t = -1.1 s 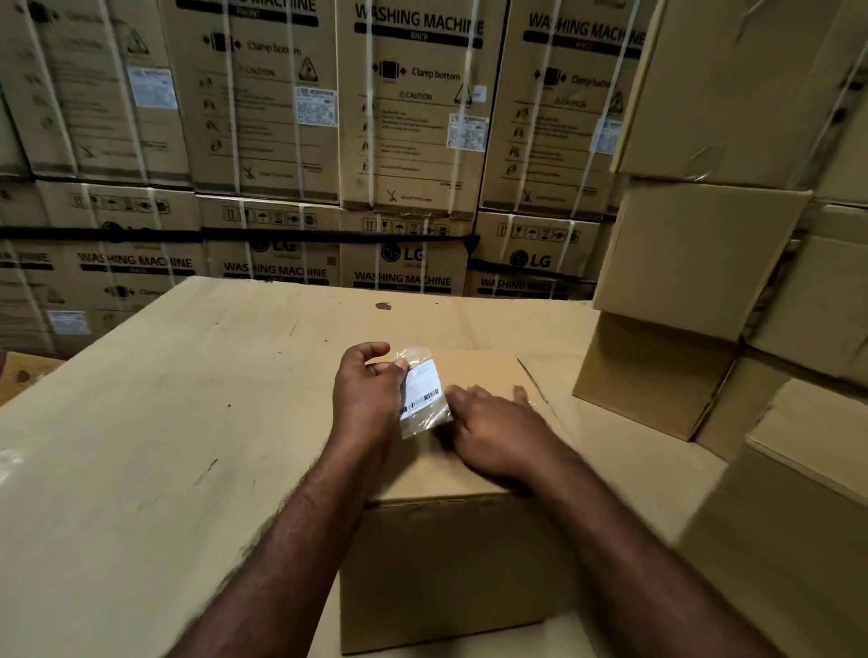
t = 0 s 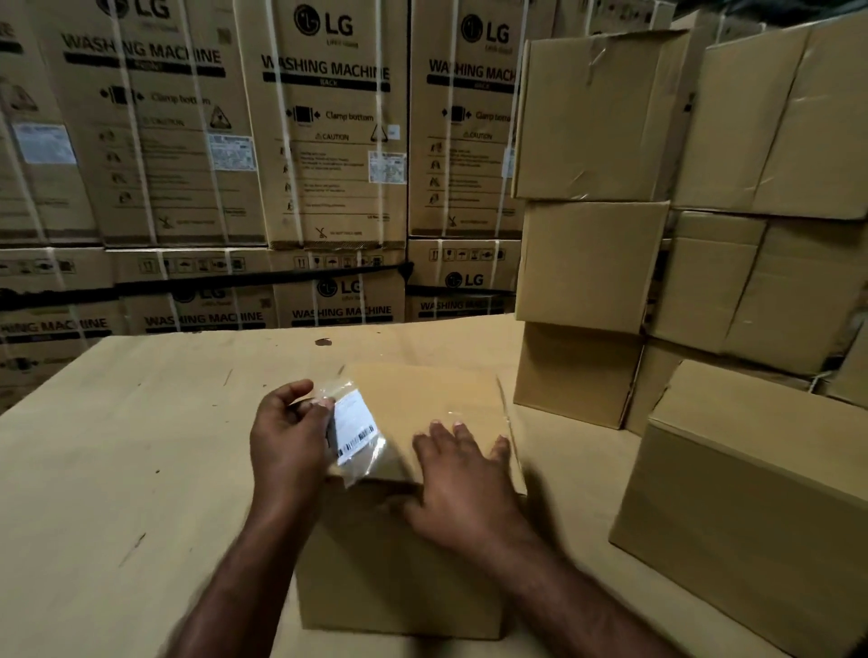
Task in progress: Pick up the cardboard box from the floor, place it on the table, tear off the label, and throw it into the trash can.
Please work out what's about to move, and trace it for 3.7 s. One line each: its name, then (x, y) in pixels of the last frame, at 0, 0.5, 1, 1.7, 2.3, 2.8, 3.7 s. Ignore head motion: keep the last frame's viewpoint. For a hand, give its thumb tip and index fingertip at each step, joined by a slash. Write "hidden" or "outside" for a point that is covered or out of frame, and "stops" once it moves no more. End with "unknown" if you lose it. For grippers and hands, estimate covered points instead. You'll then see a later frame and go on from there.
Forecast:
small plain cardboard box: (404, 499) (511, 446) (558, 423) (558, 414) (558, 414) hidden hidden
white barcode label with clear tape: (353, 430) (448, 424) (484, 431) (530, 472) outside outside outside
left hand: (327, 396)/(316, 381) (421, 395)/(410, 370) (467, 402)/(452, 372) (516, 443)/(501, 407) outside outside outside
right hand: (389, 493)/(418, 428) (479, 419)/(519, 386) (526, 389)/(561, 369) (522, 458)/(526, 440) outside outside outside

